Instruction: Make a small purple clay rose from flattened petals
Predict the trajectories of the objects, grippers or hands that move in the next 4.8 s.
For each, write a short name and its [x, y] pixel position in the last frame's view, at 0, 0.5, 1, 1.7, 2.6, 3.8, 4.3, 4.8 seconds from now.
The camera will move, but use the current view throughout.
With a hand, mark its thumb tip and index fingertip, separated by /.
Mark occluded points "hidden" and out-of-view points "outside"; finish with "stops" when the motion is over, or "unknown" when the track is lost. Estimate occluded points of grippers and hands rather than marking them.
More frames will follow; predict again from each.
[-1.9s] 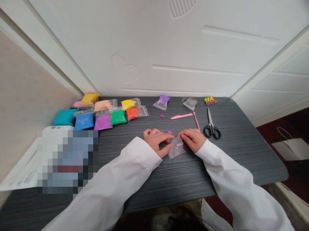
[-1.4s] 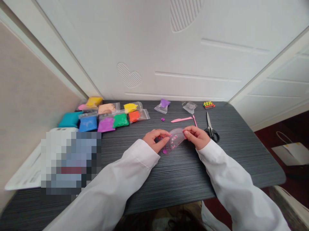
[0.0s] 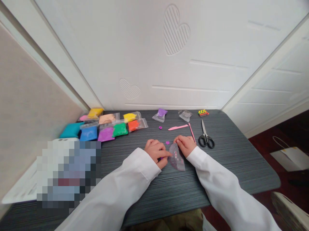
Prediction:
left hand: [166, 156]/[173, 156] [166, 156]/[173, 156] [167, 158]/[175, 155] [159, 145]/[166, 142] [149, 140]/[151, 140] stops
right hand: [177, 141]/[174, 144] [176, 143]/[173, 145] [176, 144]/[173, 141] [184, 142]/[178, 143] [180, 163]/[173, 156] stops

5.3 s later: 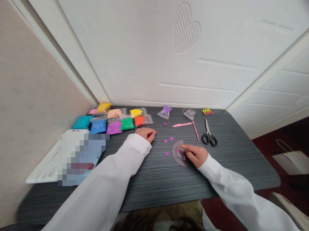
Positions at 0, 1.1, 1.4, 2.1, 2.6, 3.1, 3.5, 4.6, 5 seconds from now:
right hand: [188, 152]/[180, 147] [180, 155]/[180, 154] [180, 155]/[180, 154] [180, 156]/[179, 153] [182, 153]/[180, 147] [177, 160]/[179, 154] [174, 158]/[179, 147] [183, 166]/[177, 137] [185, 152]/[181, 136]

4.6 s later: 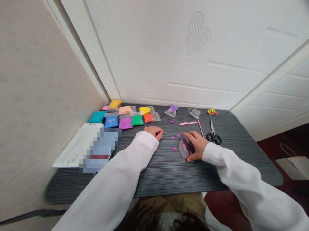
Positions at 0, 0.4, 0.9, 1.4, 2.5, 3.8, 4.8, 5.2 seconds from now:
clear plastic protractor: [184, 147] [188, 146] [186, 132] [170, 133] stops
purple clay petal: [185, 150] [187, 146] [185, 132] [170, 135] [174, 131] [177, 131] stops
left hand: [162, 133]/[163, 133] [162, 133]/[163, 133] [163, 129]/[163, 129] [164, 128]/[164, 126] [168, 130]/[169, 126] [171, 136]/[171, 127] stops
right hand: [189, 161]/[183, 133] [191, 147]/[188, 133] [197, 138]/[196, 136] [181, 138]/[179, 139] [184, 134]/[180, 128] [179, 136]/[177, 129] stops

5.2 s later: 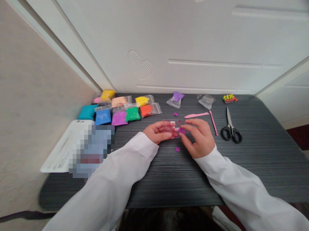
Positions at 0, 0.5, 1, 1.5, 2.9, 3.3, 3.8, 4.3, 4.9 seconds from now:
purple clay petal: [181, 130] [180, 129] [181, 128] [181, 127] [181, 128] [179, 128] [175, 133] [174, 129] [173, 129]
left hand: [172, 137]/[174, 125] [173, 138]/[174, 125] [174, 139]/[175, 126] [174, 138]/[175, 125] [174, 138]/[174, 125] [172, 133]/[173, 123] [169, 125]/[173, 123] [168, 129]/[167, 120] [172, 133]/[173, 126]

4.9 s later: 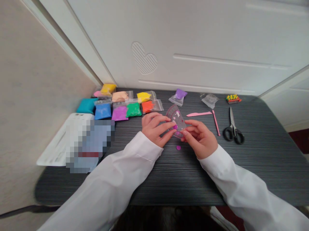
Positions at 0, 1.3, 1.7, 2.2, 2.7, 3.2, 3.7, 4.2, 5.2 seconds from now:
left hand: [174, 131]/[175, 124] [174, 131]/[176, 126] [173, 131]/[175, 128] [172, 130]/[175, 128] [172, 131]/[175, 129] [172, 132]/[174, 129] [172, 131]/[176, 128] [175, 132]/[176, 129] [173, 133]/[178, 131]

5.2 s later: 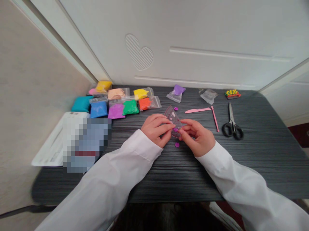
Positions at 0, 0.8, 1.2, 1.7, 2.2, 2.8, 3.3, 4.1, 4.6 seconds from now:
clear plastic protractor: [173, 121] [173, 122] [173, 121] [172, 123] [172, 123] [173, 124] [172, 123] [196, 124] [201, 123]
purple clay petal: [175, 130] [175, 130] [174, 129] [174, 130] [174, 130] [175, 130] [174, 131] [170, 128] [190, 172]
left hand: [171, 130]/[176, 128] [172, 129]/[173, 128] [172, 129]/[174, 125] [171, 129]/[173, 128] [172, 131]/[173, 127] [172, 131]/[173, 128] [171, 132]/[172, 130] [170, 129]/[170, 128] [171, 179]/[199, 201]
right hand: [180, 133]/[180, 123] [181, 134]/[179, 124] [181, 133]/[180, 123] [181, 135]/[179, 124] [181, 134]/[179, 124] [182, 135]/[179, 125] [182, 135]/[179, 125] [208, 122]/[206, 121] [208, 119]/[207, 119]

